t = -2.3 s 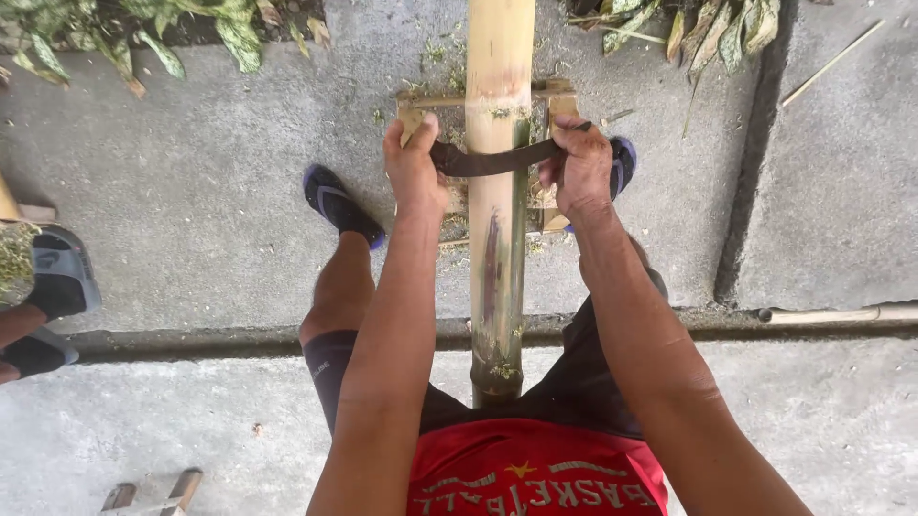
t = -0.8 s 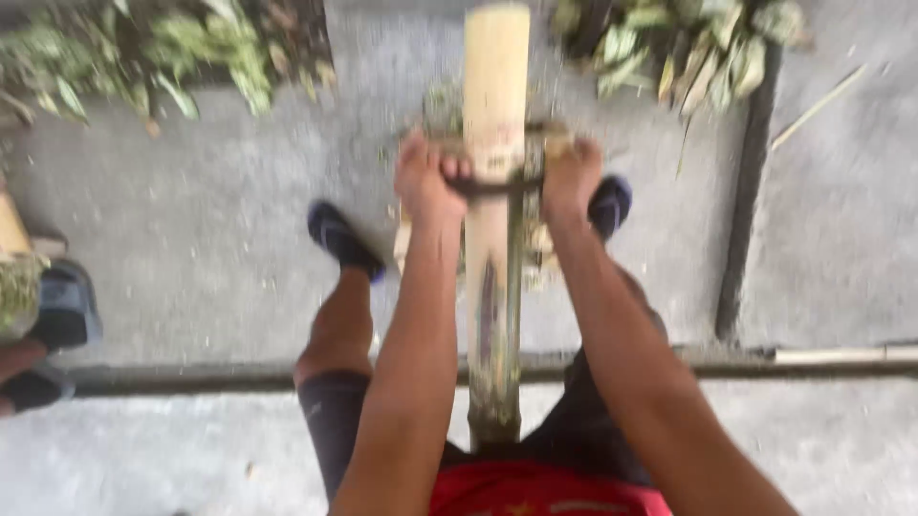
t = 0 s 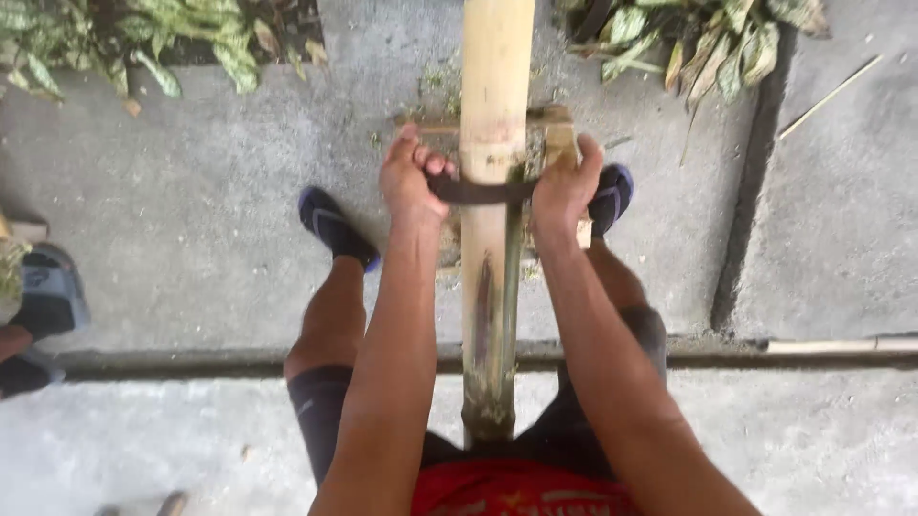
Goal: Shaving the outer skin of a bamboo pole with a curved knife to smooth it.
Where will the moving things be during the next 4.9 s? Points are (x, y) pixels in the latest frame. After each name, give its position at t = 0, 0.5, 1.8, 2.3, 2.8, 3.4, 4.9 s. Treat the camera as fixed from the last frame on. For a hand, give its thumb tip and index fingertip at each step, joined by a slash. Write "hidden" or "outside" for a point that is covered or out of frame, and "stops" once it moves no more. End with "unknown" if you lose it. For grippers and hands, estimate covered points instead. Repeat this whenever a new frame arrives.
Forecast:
curved knife: (478, 193) (473, 171) (486, 179) (481, 201) (474, 117) (472, 134) (472, 191)
left hand: (406, 126)/(409, 125) (408, 118)/(412, 134) (415, 105)/(415, 103) (415, 116)/(415, 105) (397, 79)/(396, 80) (399, 94)/(395, 89) (402, 118)/(406, 119)
right hand: (567, 145)/(579, 128) (569, 159)/(562, 151) (566, 137)/(562, 133) (566, 152)/(558, 145) (557, 106)/(564, 90) (550, 130)/(561, 110) (566, 149)/(578, 132)

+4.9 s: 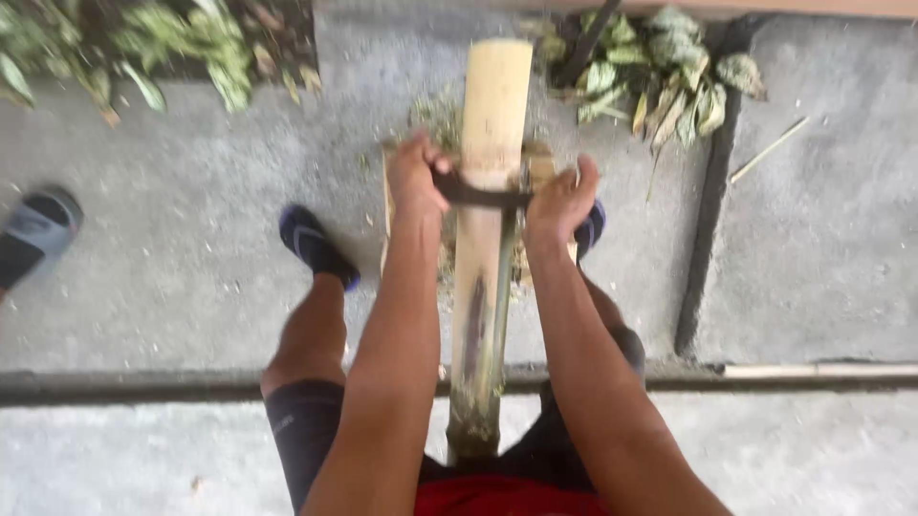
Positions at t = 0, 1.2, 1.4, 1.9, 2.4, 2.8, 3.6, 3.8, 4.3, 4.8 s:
curved knife: (479, 196) (489, 132) (490, 126) (494, 123) (494, 117) (319, 268) (385, 232) (430, 176) (471, 193) (448, 271)
thick, partly shaved bamboo pole: (485, 249) (485, 249) (485, 249) (485, 249) (485, 249) (485, 249) (477, 202) (480, 207) (484, 209) (489, 213)
left hand: (418, 123)/(422, 124) (461, 121)/(451, 136) (458, 124)/(446, 136) (460, 127)/(447, 135) (465, 134)/(450, 140) (314, 302)/(335, 311) (376, 269)/(382, 273) (413, 208)/(418, 211) (445, 216)/(441, 220) (426, 294)/(425, 296)
right hand: (569, 162)/(581, 147) (538, 126)/(551, 122) (531, 123)/(545, 131) (531, 123)/(544, 128) (533, 136)/(539, 130) (464, 190)/(472, 129) (454, 275)/(497, 227) (447, 284)/(519, 251) (452, 289)/(520, 254) (511, 296)/(518, 277)

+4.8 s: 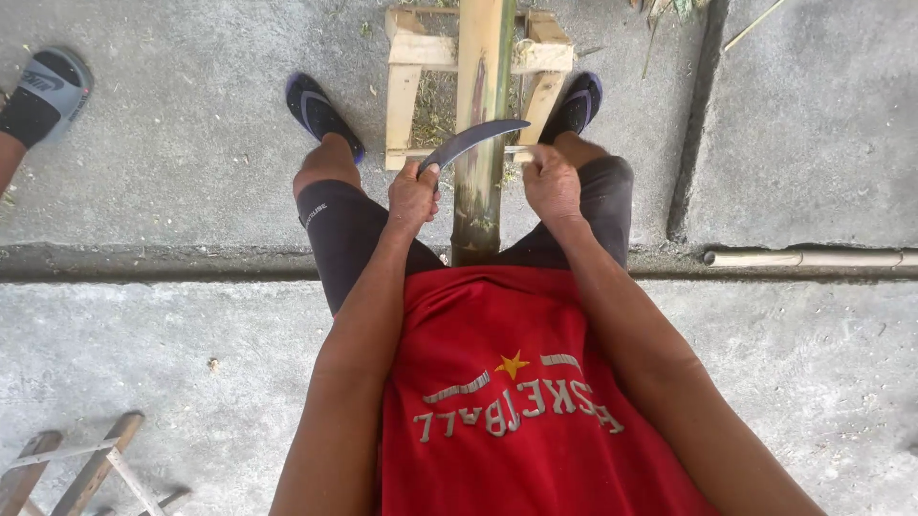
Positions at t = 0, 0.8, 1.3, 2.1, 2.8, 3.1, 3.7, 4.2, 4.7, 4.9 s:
curved knife: (459, 143) (373, 167) (418, 140) (446, 92) (458, 140) (443, 136) (456, 159) (462, 146) stops
thick, partly shaved bamboo pole: (482, 95) (482, 95) (482, 95) (482, 95) (482, 95) (482, 95) (511, 99) (505, 99) (511, 90) (510, 90)
left hand: (439, 164)/(436, 171) (392, 211)/(385, 211) (437, 199)/(429, 186) (463, 136)/(455, 130) (472, 183)/(465, 175) (460, 184)/(452, 176) (478, 202)/(472, 198) (474, 193)/(473, 192) (477, 180)/(477, 179) (477, 181)/(477, 181)
right hand: (517, 171)/(524, 156) (554, 237)/(557, 224) (634, 320)/(629, 312) (650, 345)/(647, 343) (632, 320)/(633, 322) (655, 287)/(658, 292) (504, 209)/(519, 187) (498, 202)/(492, 179) (487, 188)/(507, 166) (483, 186)/(519, 167)

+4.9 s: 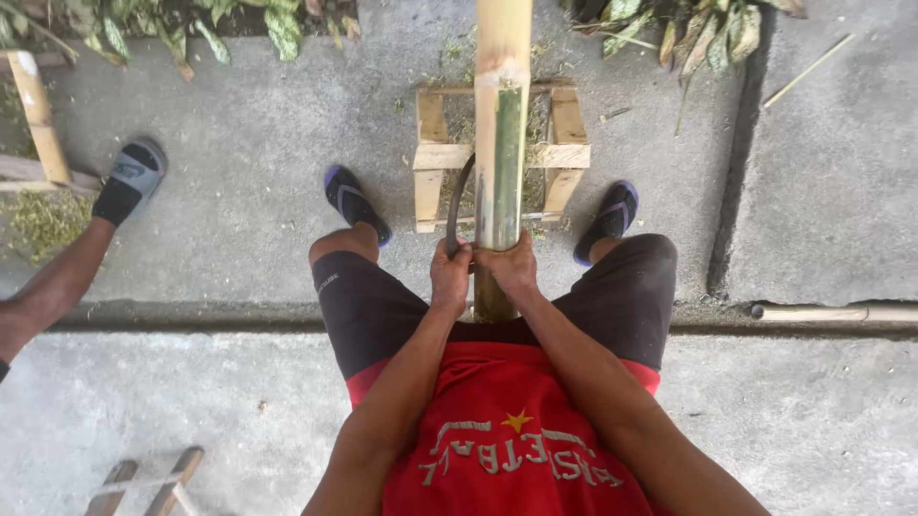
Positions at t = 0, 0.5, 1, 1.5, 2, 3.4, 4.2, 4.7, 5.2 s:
curved knife: (455, 205) (439, 197) (415, 250) (436, 253) (452, 239) (478, 50) (510, 64) (517, 94) (517, 77)
thick, partly shaved bamboo pole: (499, 155) (494, 165) (506, 199) (509, 212) (509, 206) (514, 153) (515, 161) stops
left hand: (468, 243)/(468, 243) (447, 239)/(451, 238) (413, 298)/(413, 302) (429, 290)/(429, 295) (440, 273)/(439, 279) (474, 80)/(470, 90) (485, 94)/(474, 101) (490, 89)/(473, 86) (486, 90)/(472, 92)
right hand: (470, 253)/(510, 229) (473, 289)/(511, 258) (515, 296)/(533, 271) (588, 306)/(590, 286) (496, 338)/(486, 319) (479, 246)/(536, 224) stops

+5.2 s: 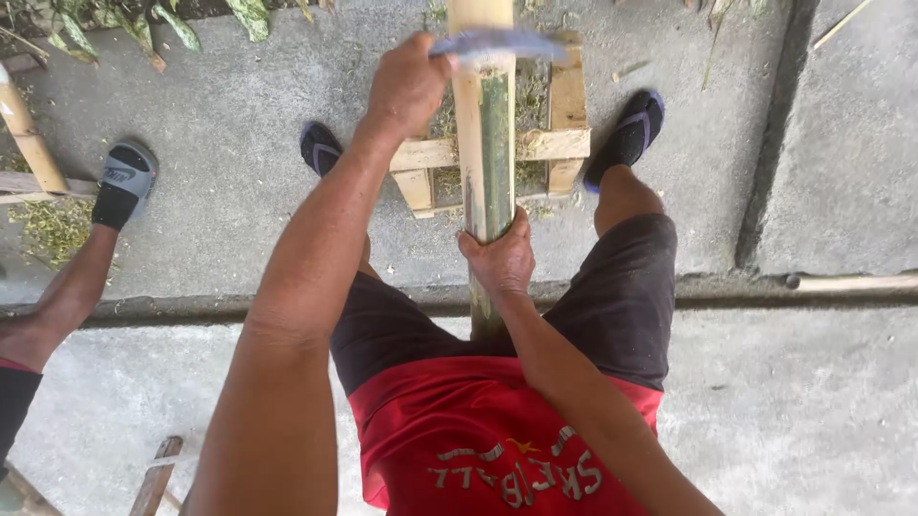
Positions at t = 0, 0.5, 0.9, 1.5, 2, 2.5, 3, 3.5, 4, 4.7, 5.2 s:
curved knife: (488, 42) (485, 34) (490, 29) (503, 54) (502, 25) (495, 64) (500, 41) (498, 77) (494, 89) (493, 109) (491, 94)
thick, partly shaved bamboo pole: (486, 146) (486, 150) (490, 149) (489, 151) (491, 150) (489, 166) stops
left hand: (451, 62)/(439, 63) (446, 55)/(435, 58) (452, 69)/(450, 81) (468, 75)/(466, 82) (471, 63)/(469, 77) (464, 87)/(464, 99) (476, 72)/(465, 88) (476, 88)/(466, 91) (471, 107)/(462, 115) (468, 114)/(455, 123) (467, 106)/(454, 117)
right hand: (459, 239)/(523, 207) (462, 239)/(525, 210) (464, 241)/(525, 211) (470, 241)/(532, 212) (471, 241)/(536, 213) (542, 135)/(553, 145) (550, 55)/(559, 58) (549, 65)/(558, 70) (544, 68)/(552, 65) (542, 67)/(558, 52) (539, 54)/(556, 58)

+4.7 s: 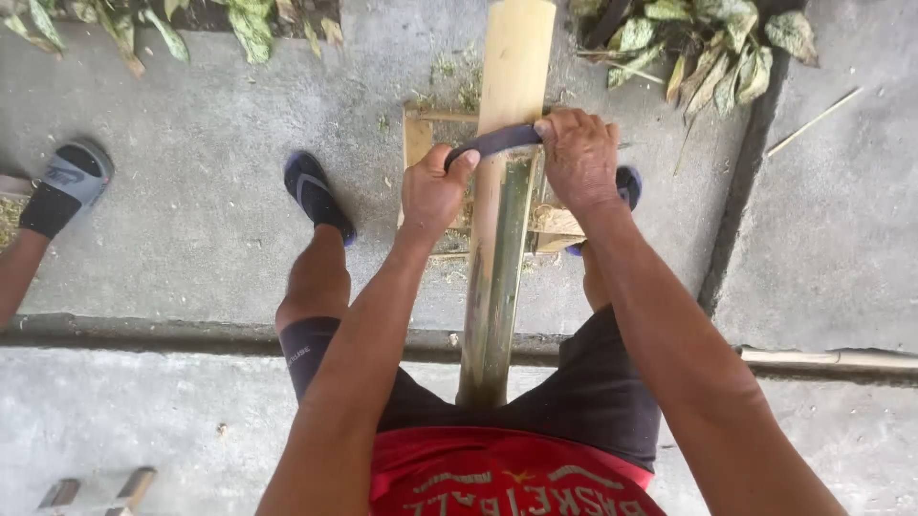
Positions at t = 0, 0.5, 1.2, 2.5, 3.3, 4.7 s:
curved knife: (496, 140) (497, 126) (517, 104) (515, 119) (517, 120) (520, 165)
left hand: (474, 142)/(457, 148) (475, 135)/(459, 143) (499, 118)/(478, 120) (492, 129)/(479, 129) (504, 129)/(482, 131) (500, 167)/(486, 173)
right hand: (548, 108)/(562, 96) (546, 95)/(559, 101) (557, 112)/(551, 115) (555, 117)/(562, 120) (557, 119)/(567, 118) (549, 159)/(556, 164)

